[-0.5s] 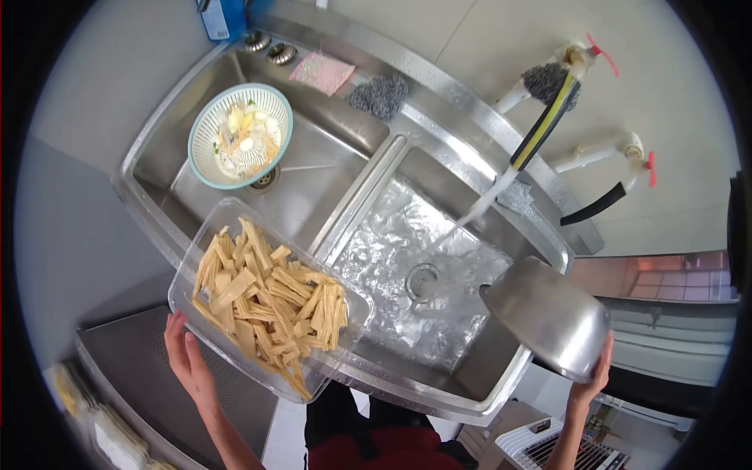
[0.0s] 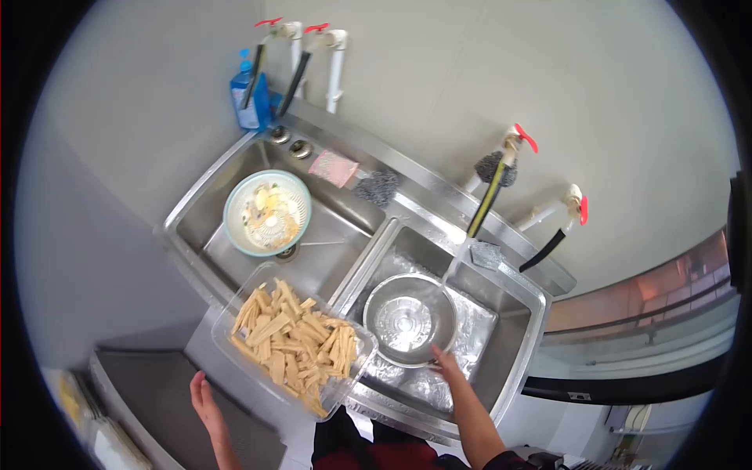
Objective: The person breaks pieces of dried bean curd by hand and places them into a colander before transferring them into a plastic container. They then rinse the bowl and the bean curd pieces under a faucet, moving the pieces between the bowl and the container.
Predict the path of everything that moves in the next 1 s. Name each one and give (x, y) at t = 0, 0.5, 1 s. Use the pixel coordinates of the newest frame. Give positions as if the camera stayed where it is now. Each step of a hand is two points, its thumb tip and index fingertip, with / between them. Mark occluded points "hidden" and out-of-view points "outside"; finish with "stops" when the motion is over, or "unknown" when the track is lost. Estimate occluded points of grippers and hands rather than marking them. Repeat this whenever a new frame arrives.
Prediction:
stainless steel bowl: (409, 320) (361, 358) (361, 358)
clear plastic container of dried bean curd: (294, 340) (299, 342) (322, 350)
left hand: (203, 382)/(201, 373) (232, 329)/(232, 331) (253, 356)/(252, 362)
right hand: (437, 344)/(443, 343) (366, 362)/(367, 368) (399, 347)/(396, 356)

